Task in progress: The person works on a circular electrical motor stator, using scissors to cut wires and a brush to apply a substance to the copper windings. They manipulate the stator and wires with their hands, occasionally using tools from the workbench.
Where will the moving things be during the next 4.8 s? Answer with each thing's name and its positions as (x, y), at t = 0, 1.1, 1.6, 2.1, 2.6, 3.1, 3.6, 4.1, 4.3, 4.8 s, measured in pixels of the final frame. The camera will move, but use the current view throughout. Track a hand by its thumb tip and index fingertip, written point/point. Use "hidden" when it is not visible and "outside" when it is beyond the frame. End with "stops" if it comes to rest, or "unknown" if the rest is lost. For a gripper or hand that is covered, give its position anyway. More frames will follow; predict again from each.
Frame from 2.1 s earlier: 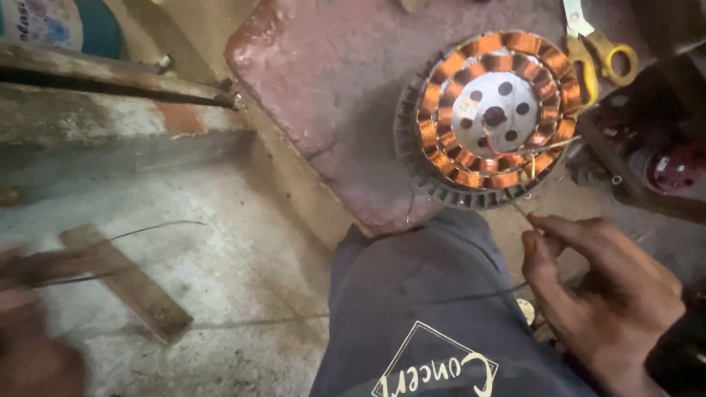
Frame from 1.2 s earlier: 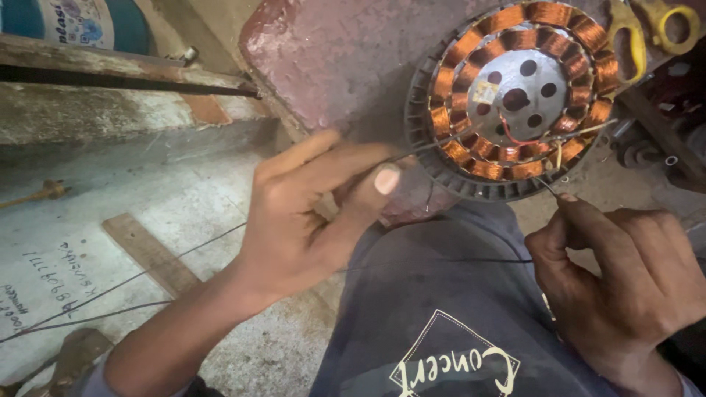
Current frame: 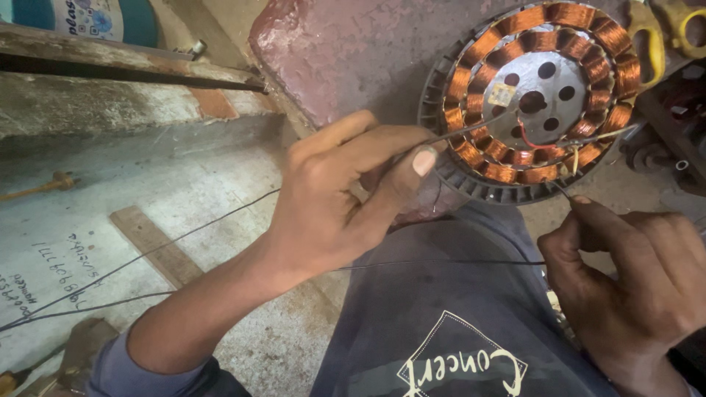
yellow-handled scissors: (662, 29) (662, 29) (662, 29) (662, 29) (662, 29) (662, 29) (662, 29) (662, 29) outside outside
thin black test wire: (259, 198) (264, 194) (263, 197) (263, 199) (265, 195) (279, 269) (248, 250) (262, 214) (278, 211) (285, 206)
thin black test wire: (502, 261) (505, 257) (504, 256) (507, 254) (511, 262) (385, 280) (257, 274) (269, 227) (285, 218) (290, 212)
left hand: (426, 159)/(429, 136) (421, 162)/(427, 137) (420, 162)/(426, 138) (417, 160)/(425, 138) (425, 160)/(428, 138) (340, 229)/(357, 224) (268, 181)/(273, 181) (264, 152)/(272, 152) (285, 159)/(291, 158) (299, 153)/(303, 151)
right hand: (590, 220)/(582, 213) (595, 217)/(585, 207) (584, 217)/(581, 209) (586, 219)/(582, 209) (588, 227)/(587, 214) (422, 278)/(422, 244) (477, 234)/(486, 232) outside outside (630, 9)/outside

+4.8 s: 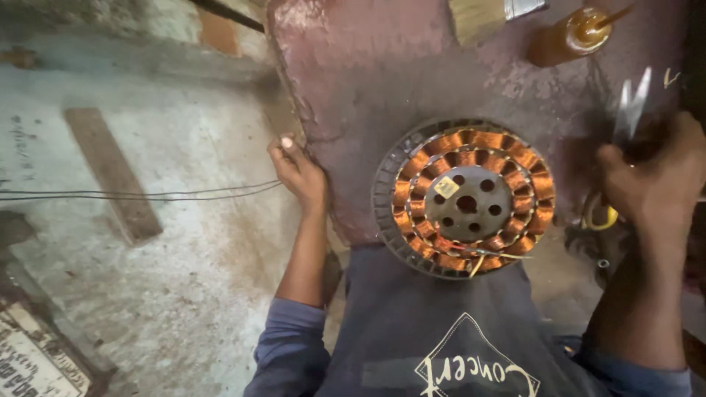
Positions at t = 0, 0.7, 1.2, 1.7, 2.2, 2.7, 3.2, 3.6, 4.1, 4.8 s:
yellow-handled scissors: (624, 135) (652, 162) (558, 143) (563, 143) (565, 145) (557, 148) (558, 148) (672, 169) (639, 124) (639, 124)
thin black test wire: (254, 185) (261, 184) (262, 181) (263, 182) (262, 181) (263, 181) (261, 179) (260, 179) (251, 184) (319, 285)
thin black test wire: (256, 193) (263, 190) (264, 188) (265, 189) (264, 188) (265, 188) (263, 187) (262, 187) (254, 198) (342, 286)
left hand: (286, 140)/(291, 137) (293, 137)/(294, 133) (292, 137)/(295, 131) (291, 135)/(294, 133) (291, 136)/(295, 131) (290, 136)/(293, 131) (290, 134)/(294, 131) (290, 136)/(293, 131) (282, 141)/(285, 136) (464, 350)/(465, 323)
right hand: (611, 152)/(644, 144) (633, 175)/(650, 132) (630, 136)/(559, 127) (622, 144)/(564, 119) (627, 140)/(560, 118) (635, 168)/(558, 119) (622, 150)/(546, 116) (638, 225)/(613, 172) (579, 211)/(565, 182) (489, 357)/(524, 346)

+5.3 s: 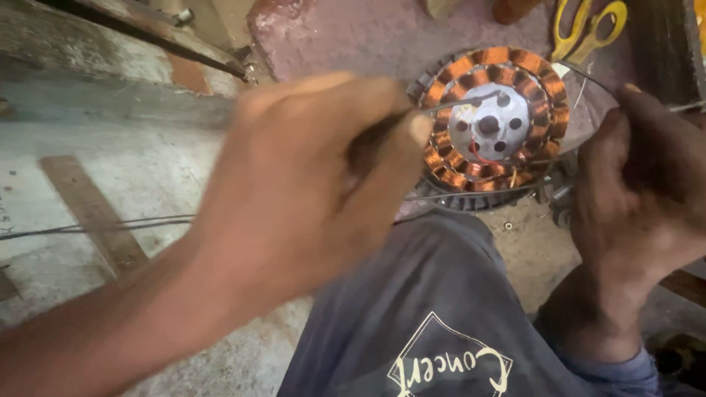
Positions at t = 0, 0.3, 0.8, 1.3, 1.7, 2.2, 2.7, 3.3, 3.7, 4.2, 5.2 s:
yellow-handled scissors: (576, 53) (576, 53) (576, 53) (576, 53) (576, 53) (576, 53) (576, 53) (576, 53) (576, 53) (576, 53) (625, 47)
thin black test wire: (176, 216) (223, 150) (219, 161) (220, 161) (222, 162) (223, 164) (226, 164) (223, 169) (273, 149) (155, 194) (216, 216)
thin black test wire: (485, 193) (484, 180) (479, 175) (479, 177) (477, 177) (477, 177) (478, 181) (480, 183) (425, 205) (160, 200) (220, 224)
left hand: (404, 128)/(377, 156) (411, 129)/(399, 136) (404, 139)/(399, 142) (404, 141)/(393, 147) (403, 143)/(396, 149) (398, 143)/(394, 153) (408, 152)/(393, 149) (402, 154)/(388, 158) (359, 172)/(365, 161) (209, 159)/(211, 155) (258, 169)/(265, 163)
right hand: (619, 132)/(631, 103) (601, 111)/(611, 91) (600, 111)/(609, 87) (609, 115)/(612, 90) (610, 117)/(612, 94) (607, 114)/(610, 94) (602, 127)/(608, 98) (609, 124)/(612, 104) (482, 174)/(521, 146) (647, 92)/(657, 76) (578, 102)/(546, 78)

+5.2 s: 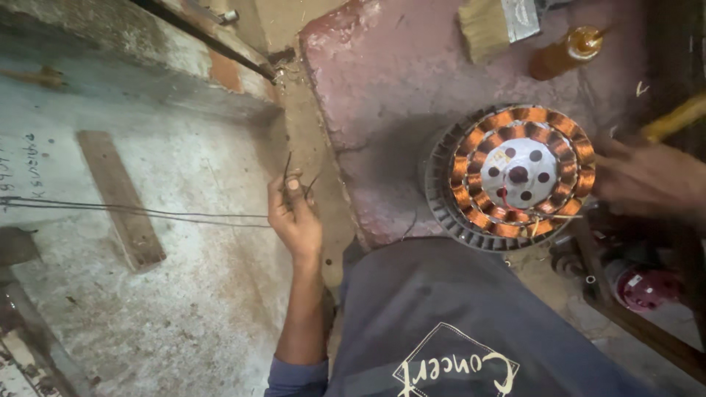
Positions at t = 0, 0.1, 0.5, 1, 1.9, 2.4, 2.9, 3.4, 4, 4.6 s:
yellow-handled scissors: (651, 138) (644, 194) (589, 173) (548, 154) (536, 156) (530, 147) (528, 145) (534, 136) (524, 156) (529, 149)
thin black test wire: (245, 216) (247, 216) (257, 203) (266, 215) (272, 212) stops
thin black test wire: (247, 225) (250, 229) (260, 214) (268, 226) (273, 223) stops
left hand: (293, 179)/(299, 174) (296, 179)/(301, 173) (306, 163)/(310, 155) (316, 174)/(321, 168) stops
right hand: (599, 176)/(574, 149) (598, 193)/(580, 153) (561, 214)/(546, 150) (555, 206)/(542, 134) (560, 187)/(538, 139) (553, 186)/(535, 126) (546, 190)/(535, 129) (546, 184)/(538, 120) (540, 208)/(527, 140) (539, 207)/(539, 128)

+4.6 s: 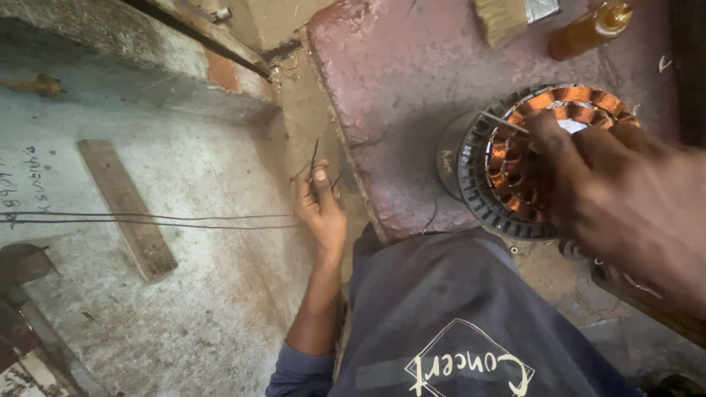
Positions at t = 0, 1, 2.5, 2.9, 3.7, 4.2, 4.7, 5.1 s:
yellow-handled scissors: (536, 135) (533, 134) (652, 118) stops
thin black test wire: (274, 215) (275, 212) (350, 224) (285, 162) (317, 149) (321, 146) (326, 143) (327, 143)
thin black test wire: (276, 226) (277, 224) (481, 254) (503, 278) (497, 265) stops
left hand: (320, 170)/(325, 163) (322, 170)/(324, 161) (448, 216)/(456, 204) (454, 108)/(437, 110) (483, 135)/(457, 133) (488, 128)/(468, 125) stops
right hand: (550, 195)/(546, 111) (562, 171)/(546, 109) (531, 265)/(568, 251) (635, 264)/(649, 237) (611, 229)/(617, 213) (598, 228)/(607, 209) (600, 228)/(612, 208) (596, 228)/(608, 213)

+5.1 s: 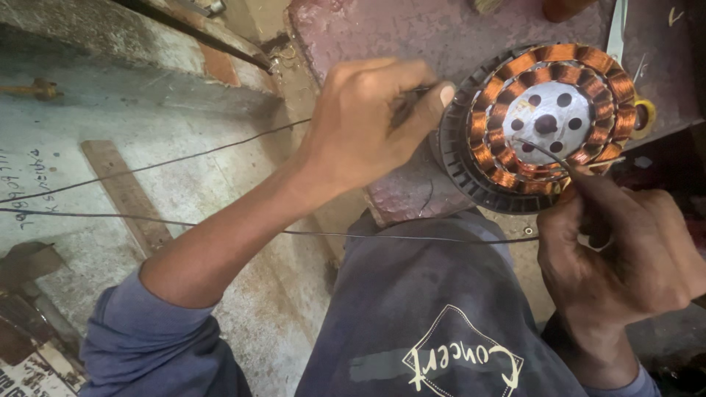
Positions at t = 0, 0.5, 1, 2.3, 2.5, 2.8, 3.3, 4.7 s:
round stator with copper windings: (550, 120) (550, 120) (550, 120) (550, 120) (550, 120) (550, 120) (542, 125) (515, 120)
yellow-handled scissors: (623, 66) (623, 66) (623, 66) (602, 57) (604, 51) (641, 87) (628, 192) (569, 278)
thin black test wire: (287, 126) (288, 124) (262, 134) (235, 193) (244, 169) (277, 125) (340, 114) (217, 200)
thin black test wire: (480, 241) (481, 240) (494, 241) (241, 210) (250, 184) (283, 138) (341, 140) (223, 223)
left hand: (448, 93)/(429, 95) (449, 95)/(422, 99) (421, 60)/(412, 63) (273, 137)/(281, 128) (294, 105)/(302, 91) (345, 54)/(346, 37) (428, 16)/(427, 2) (224, 118)/(229, 118)
right hand: (577, 191)/(586, 173) (572, 188)/(587, 174) (588, 200)/(620, 174) (614, 75)/(619, 62) (606, 71)/(606, 56) (609, 112)/(619, 112) (593, 163)/(600, 141) (579, 255)/(576, 237)

